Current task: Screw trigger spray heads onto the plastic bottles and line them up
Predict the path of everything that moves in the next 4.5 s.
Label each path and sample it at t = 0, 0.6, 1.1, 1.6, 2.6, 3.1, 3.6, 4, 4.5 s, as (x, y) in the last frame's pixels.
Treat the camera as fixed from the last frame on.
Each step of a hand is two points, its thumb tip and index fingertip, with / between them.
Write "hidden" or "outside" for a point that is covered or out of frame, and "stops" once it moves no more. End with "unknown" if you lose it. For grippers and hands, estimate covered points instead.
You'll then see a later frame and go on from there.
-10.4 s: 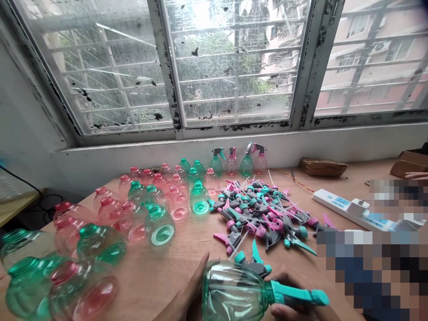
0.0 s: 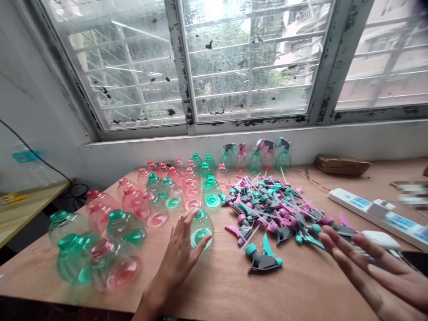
green plastic bottle: (201, 229) (211, 237) (213, 245) (216, 249) (238, 271) (241, 268) (246, 270) (244, 270) (243, 271)
teal and grey trigger spray head: (263, 260) (263, 260) (263, 260) (294, 267) (292, 278) (293, 279) stops
left hand: (206, 234)/(199, 211) (213, 245)/(206, 219) (222, 257)/(206, 228) (222, 269)/(209, 231) (234, 285)/(216, 232) (236, 297)/(214, 231) (233, 294)/(221, 237) (231, 291)/(218, 236) (231, 271)/(220, 233)

